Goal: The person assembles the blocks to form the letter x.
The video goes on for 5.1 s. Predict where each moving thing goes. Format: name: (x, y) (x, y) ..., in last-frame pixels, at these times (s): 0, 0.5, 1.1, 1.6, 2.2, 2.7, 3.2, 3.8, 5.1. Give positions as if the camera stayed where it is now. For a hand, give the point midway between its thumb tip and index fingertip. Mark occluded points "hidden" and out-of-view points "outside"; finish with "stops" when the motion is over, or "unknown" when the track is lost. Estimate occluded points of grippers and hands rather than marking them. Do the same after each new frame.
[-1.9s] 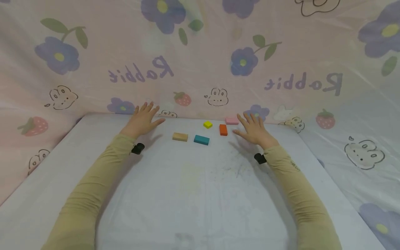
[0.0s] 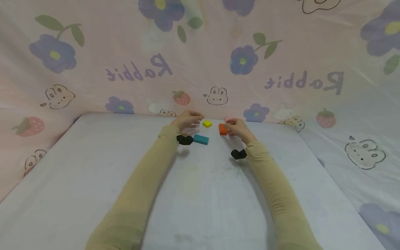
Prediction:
small yellow square block: (207, 124) (207, 124) (208, 124) (209, 128) (209, 128) (210, 125) (207, 123) (207, 126) (202, 149)
orange rectangular block: (223, 129) (222, 129) (223, 128) (220, 129) (220, 129) (221, 130) (223, 129) (229, 131) (222, 149)
left hand: (205, 118) (206, 119) (206, 123) (208, 127) (212, 128) (211, 125) (210, 123) (209, 125) (204, 149)
right hand: (228, 124) (226, 127) (224, 128) (224, 130) (223, 131) (223, 131) (225, 130) (231, 131) (222, 150)

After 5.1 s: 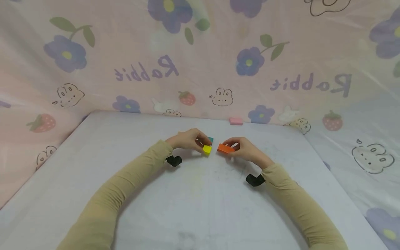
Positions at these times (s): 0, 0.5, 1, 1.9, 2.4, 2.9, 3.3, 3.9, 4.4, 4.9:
orange rectangular block: (226, 149) (223, 155) (221, 157) (220, 158) stops
left hand: (209, 149) (209, 151) (210, 153) (211, 154) (210, 153) (207, 153) (207, 153) (208, 151) (208, 152) (208, 139)
right hand: (227, 151) (224, 156) (222, 159) stops

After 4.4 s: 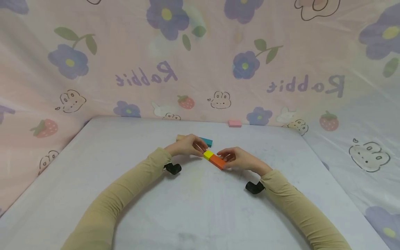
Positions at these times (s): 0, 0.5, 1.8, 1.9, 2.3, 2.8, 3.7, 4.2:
teal rectangular block: (206, 142) (206, 142) (206, 142) (206, 142) (205, 141) (205, 142) (201, 136) (198, 141)
left hand: (206, 153) (206, 140) (207, 140) (206, 140) (206, 140) (206, 141) (202, 137) (198, 142)

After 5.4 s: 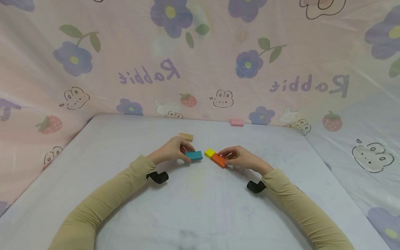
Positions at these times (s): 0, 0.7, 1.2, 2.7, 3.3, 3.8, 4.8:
teal rectangular block: (194, 156) (195, 160) (197, 160) (200, 160) stops

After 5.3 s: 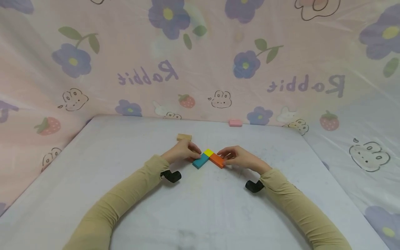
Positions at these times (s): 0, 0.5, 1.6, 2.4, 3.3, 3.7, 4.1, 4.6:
right hand: (222, 159) (222, 159) (232, 123) (237, 115) (238, 126) stops

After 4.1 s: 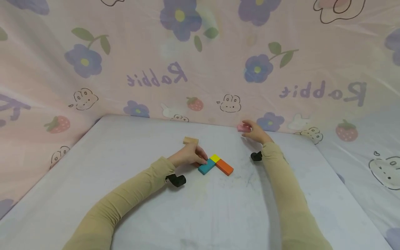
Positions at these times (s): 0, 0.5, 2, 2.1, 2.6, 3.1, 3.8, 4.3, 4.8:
pink rectangular block: (243, 128) (242, 130) (241, 136) (241, 136) (241, 131) (236, 134) (227, 144) (222, 149) (222, 151)
right hand: (245, 128) (244, 131) (242, 137) (242, 137) (242, 133) (236, 136) (226, 148) (221, 153) (221, 155)

